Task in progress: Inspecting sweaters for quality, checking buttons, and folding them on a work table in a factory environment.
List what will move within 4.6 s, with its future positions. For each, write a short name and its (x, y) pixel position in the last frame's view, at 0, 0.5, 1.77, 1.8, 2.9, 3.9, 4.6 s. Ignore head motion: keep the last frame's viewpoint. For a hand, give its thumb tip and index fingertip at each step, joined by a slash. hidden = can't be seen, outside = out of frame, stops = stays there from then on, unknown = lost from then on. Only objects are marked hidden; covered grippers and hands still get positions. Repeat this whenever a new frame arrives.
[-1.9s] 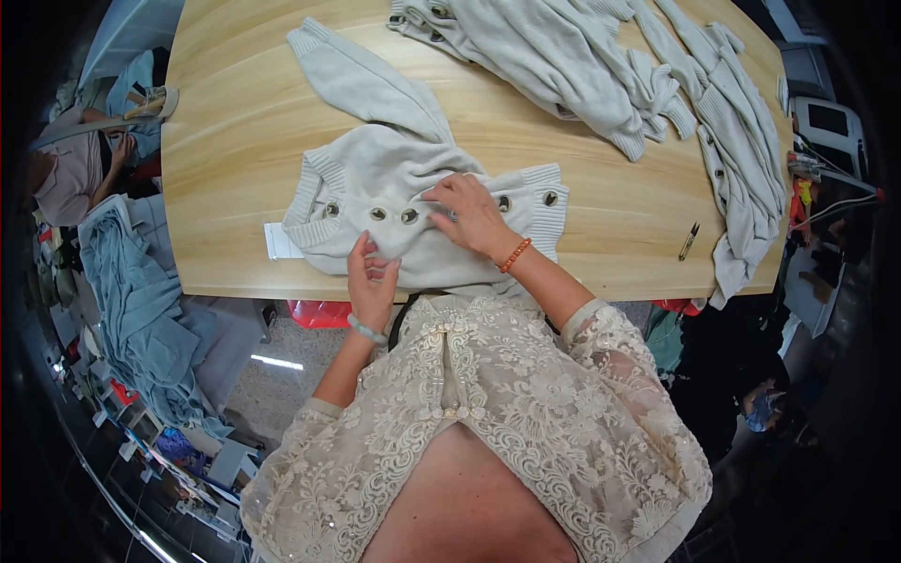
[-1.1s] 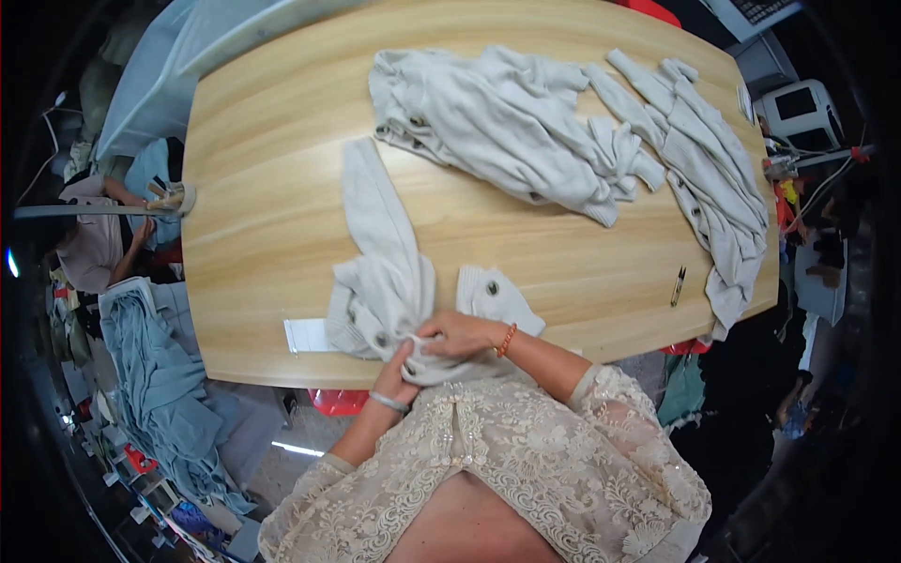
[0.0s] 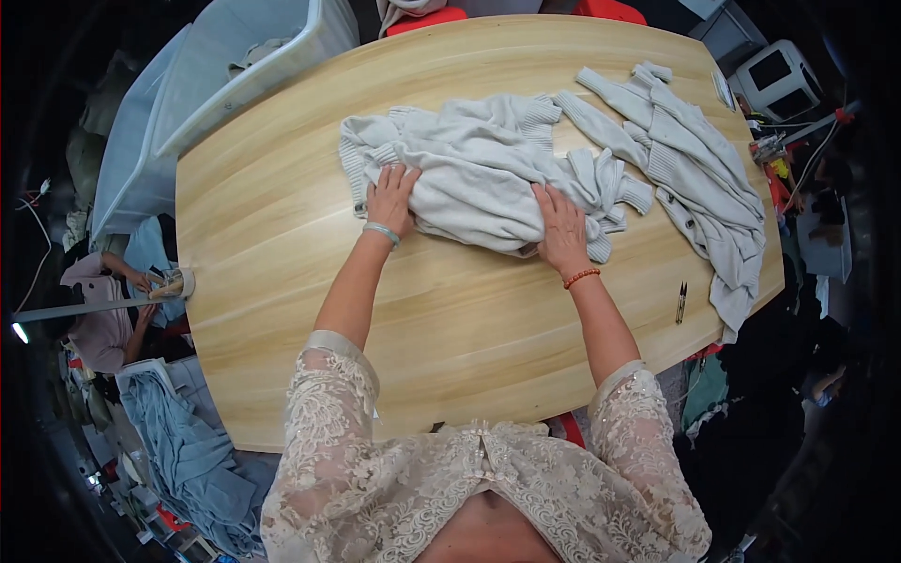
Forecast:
light grey buttoned cardigan: (458, 211) (444, 353) (458, 395) (457, 395) (451, 340) (472, 384) (455, 318)
light grey buttoned cardigan: (476, 169) (470, 308) (429, 254) (431, 252) (432, 172) stops
left hand: (405, 210)/(418, 169) (404, 385)/(413, 363) (411, 377)/(396, 346) (415, 377)/(401, 345) (341, 332)/(326, 311) (352, 391)/(359, 376) (404, 416)/(412, 393)
right hand: (541, 237)/(538, 185) (547, 369)/(531, 335) (464, 341)/(450, 314) (459, 334)/(445, 307) (535, 318)/(522, 304) (561, 341)/(541, 309) (508, 404)/(488, 378)

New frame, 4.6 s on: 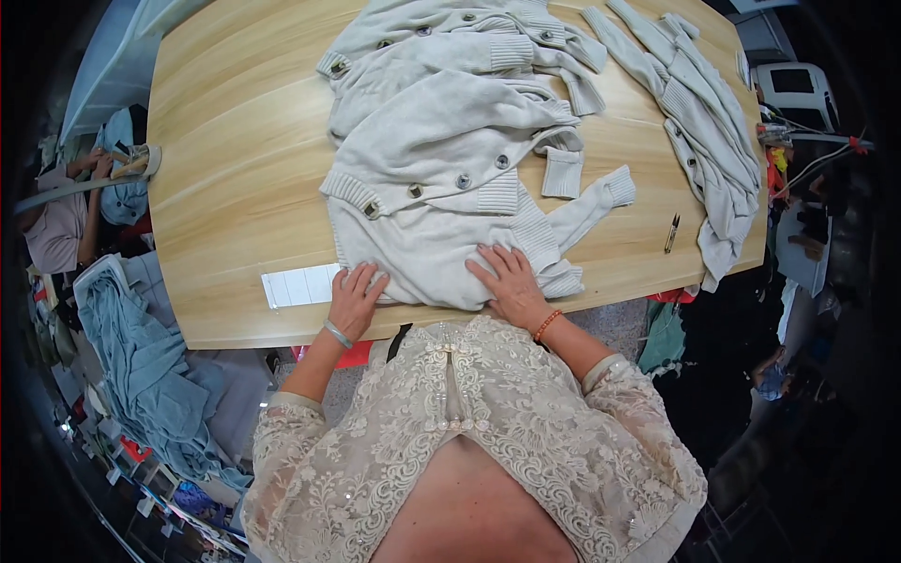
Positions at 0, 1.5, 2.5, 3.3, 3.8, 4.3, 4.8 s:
light grey buttoned cardigan: (443, 197) (465, 195) (456, 212) (467, 195) (457, 192) (461, 189) (475, 203)
left hand: (374, 301)/(386, 275) (396, 291)/(405, 280) (336, 300)/(346, 296) (364, 218)/(361, 218) (384, 215)/(377, 216) (384, 213)/(387, 218) (346, 243)/(351, 254)
right hand: (489, 297)/(474, 265) (495, 279)/(482, 265) (615, 298)/(608, 283) (579, 154)/(586, 143) (567, 157)/(577, 147) (593, 172)/(598, 164) (632, 211)/(632, 201)

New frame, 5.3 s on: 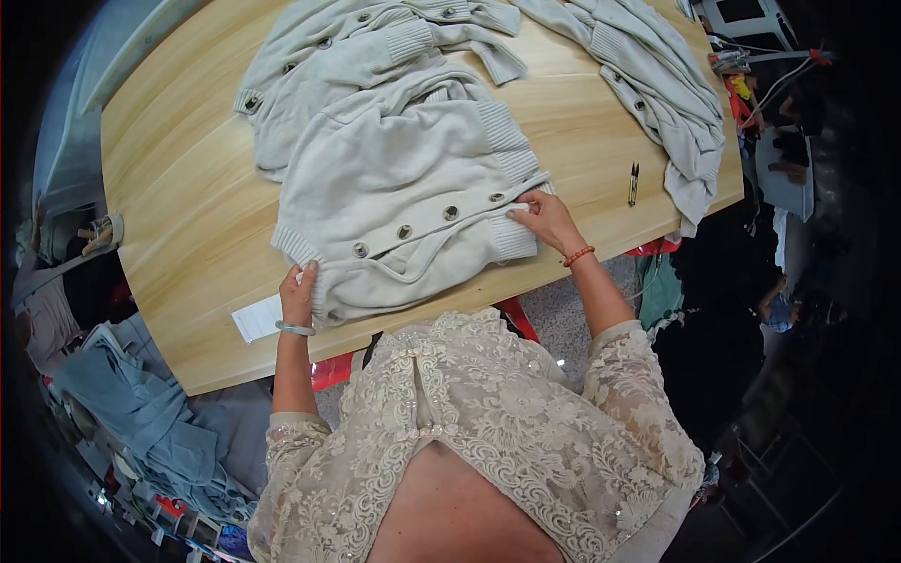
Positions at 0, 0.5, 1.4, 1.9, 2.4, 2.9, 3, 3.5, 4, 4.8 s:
light grey buttoned cardigan: (408, 197) (402, 202) (399, 199) (403, 204) (389, 190) (401, 194) (402, 193) (398, 195) (424, 184) (392, 198)
left hand: (311, 265)/(315, 263) (325, 283)/(313, 273) (335, 288)/(330, 276) (349, 261)/(348, 261) (348, 278)/(349, 260) (342, 266)/(342, 263) (338, 265)/(340, 263) (327, 264)/(324, 254) (364, 249)/(360, 251) (378, 258)/(378, 251)
right hand: (512, 213)/(522, 204) (572, 196)/(572, 192) (363, 294)/(362, 286) (355, 280)/(343, 262) (353, 274)/(346, 257) (368, 268)/(359, 255) (366, 265)/(356, 256) (385, 272)/(386, 270) (381, 269)/(374, 258) (400, 254)/(385, 248)

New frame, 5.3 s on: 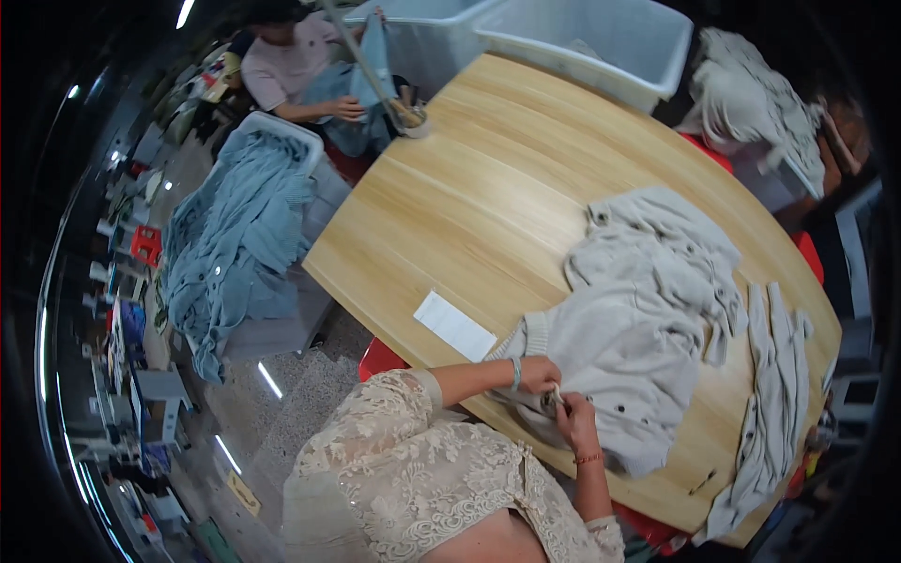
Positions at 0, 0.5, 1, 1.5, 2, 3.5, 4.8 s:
light grey buttoned cardigan: (608, 369) (606, 357) (605, 357) (605, 356) (602, 359) (595, 353) (587, 349)
left hand: (550, 387)/(553, 385) (568, 382)/(574, 376) (582, 390)/(578, 389) (581, 390)/(578, 389) (575, 401)/(583, 396) (579, 383)/(587, 375) (575, 400)/(579, 398)
right hand: (560, 404)/(561, 395) (568, 404)/(572, 402) (581, 402)/(593, 392) (581, 402)/(589, 388) (583, 403)/(586, 393) (589, 409)/(589, 402) (588, 414)/(586, 405)

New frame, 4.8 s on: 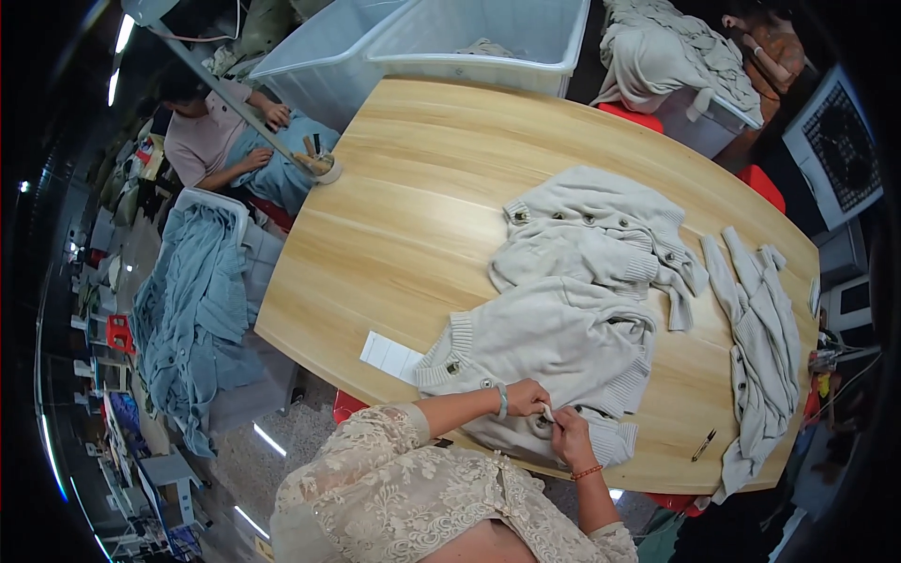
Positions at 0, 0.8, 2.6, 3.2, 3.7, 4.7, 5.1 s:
left hand: (541, 411)/(546, 407) (558, 416)/(563, 410) (534, 416)/(539, 418) (549, 418)/(557, 415) (556, 429)/(554, 424) (549, 430)/(555, 427) (548, 427)/(551, 426)
right hand: (556, 422)/(552, 415) (555, 432)/(556, 425) (547, 436)/(545, 427) (558, 445)/(558, 443) (556, 444)/(561, 439) (562, 443)/(564, 431) (566, 445)/(563, 435)

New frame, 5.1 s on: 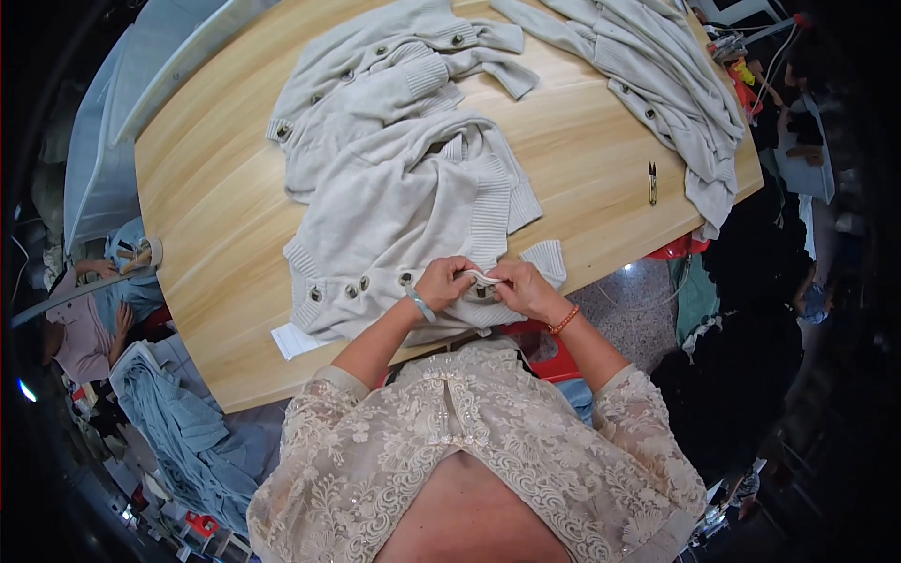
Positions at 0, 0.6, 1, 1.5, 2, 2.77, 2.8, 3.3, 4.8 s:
light grey buttoned cardigan: (401, 232) (409, 240) (412, 234) (500, 272) (284, 136) hidden hidden hidden hidden
light grey buttoned cardigan: (366, 79) (366, 79) (366, 79) (366, 79) (366, 79) (390, 138) (389, 143) (410, 176) (416, 190)
left hand: (471, 278)/(475, 275) (482, 285)/(477, 279) (442, 290)/(437, 265) (482, 362)/(481, 232) (166, 112)/(200, 83) (389, 279)/(375, 271) (384, 285)/(368, 278) (417, 318)/(426, 303) (337, 283)/(344, 280)
right hand: (501, 282)/(489, 276) (496, 277)/(502, 276) (555, 251)/(553, 199) (510, 255)/(508, 211) (486, 203)/(480, 190) (450, 194)/(449, 176) (461, 204)/(460, 189) (506, 247)/(507, 235) (582, 192)/(586, 183)

